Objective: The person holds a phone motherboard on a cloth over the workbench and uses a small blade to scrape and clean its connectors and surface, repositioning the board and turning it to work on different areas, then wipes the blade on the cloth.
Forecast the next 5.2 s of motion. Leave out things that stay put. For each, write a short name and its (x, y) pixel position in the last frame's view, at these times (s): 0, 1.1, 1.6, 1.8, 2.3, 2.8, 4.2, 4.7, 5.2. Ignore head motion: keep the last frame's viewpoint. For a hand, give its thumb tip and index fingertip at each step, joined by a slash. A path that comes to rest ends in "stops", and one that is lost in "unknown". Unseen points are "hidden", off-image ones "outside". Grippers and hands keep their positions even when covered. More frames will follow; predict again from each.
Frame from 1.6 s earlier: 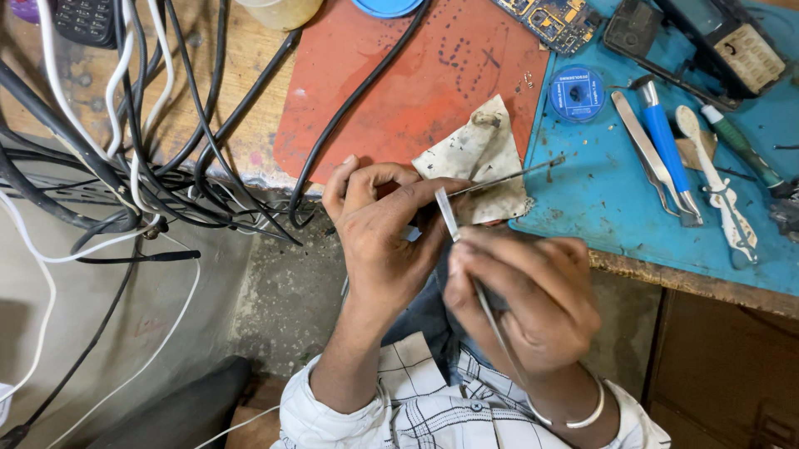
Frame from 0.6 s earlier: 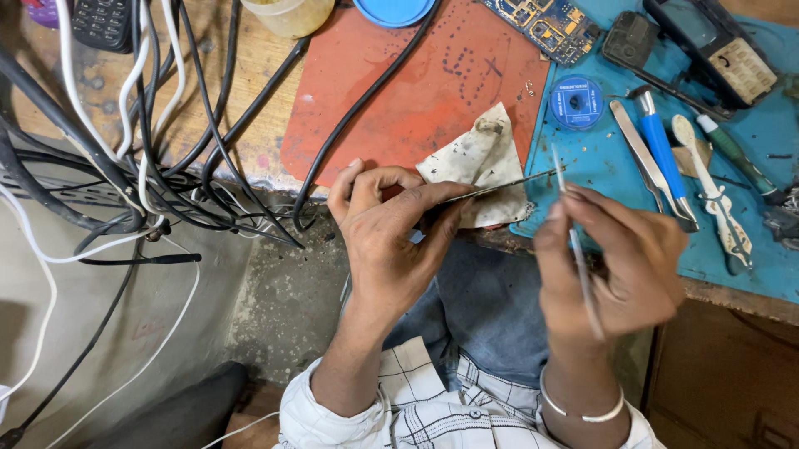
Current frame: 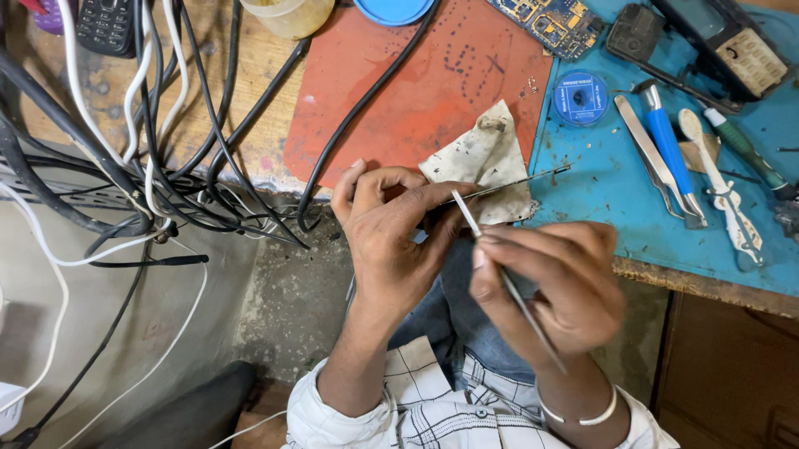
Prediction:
blue phone motherboard: (497, 188) (495, 187) (496, 189) (495, 188) (495, 188) (498, 192) (508, 219) (503, 203) (501, 190)
straight steel tweezers: (509, 283) (488, 284) (506, 275) (552, 244) (544, 264) (579, 220) (616, 272) (638, 239) (626, 237)
left hand: (461, 213)/(463, 185) (462, 212)/(457, 186) (455, 214)/(454, 186) (458, 211)/(458, 186) (460, 213)/(456, 187) (468, 211)/(467, 186) (479, 248)/(465, 205) (478, 218)/(476, 197) (473, 210)/(470, 191)
right hand: (492, 256)/(511, 242) (482, 256)/(494, 242) (485, 244)/(495, 233) (509, 229)/(518, 217) (511, 268)/(521, 220) (512, 215)/(567, 166) (570, 223)/(589, 243) (592, 206)/(619, 193) (611, 212)/(634, 206)

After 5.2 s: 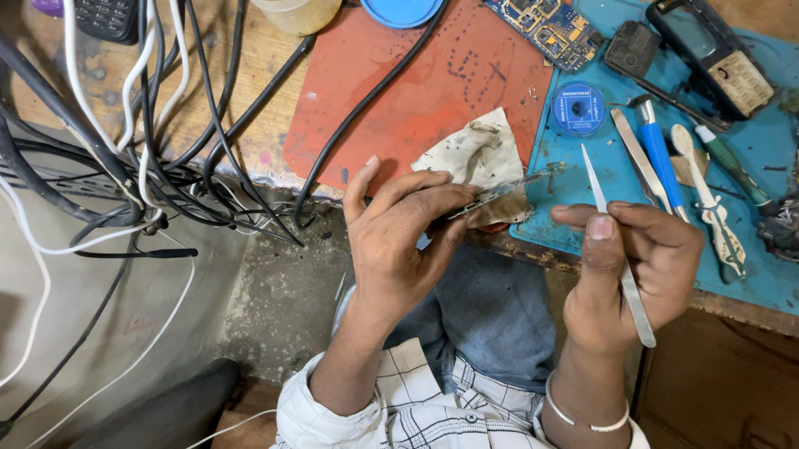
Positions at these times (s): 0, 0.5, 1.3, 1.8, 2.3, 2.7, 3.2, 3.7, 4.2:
straight steel tweezers: (617, 247) (588, 238) (577, 234) (588, 238) (513, 269) (494, 274) (493, 284) (513, 269) (497, 274)
right hand: (603, 222)/(625, 217) (564, 209)/(579, 199) (563, 215)/(572, 203) (555, 223)/(561, 204) (510, 245)/(513, 223) (499, 240)/(501, 219) (485, 270)/(487, 249) (499, 245)/(500, 229) (482, 255)/(481, 241)

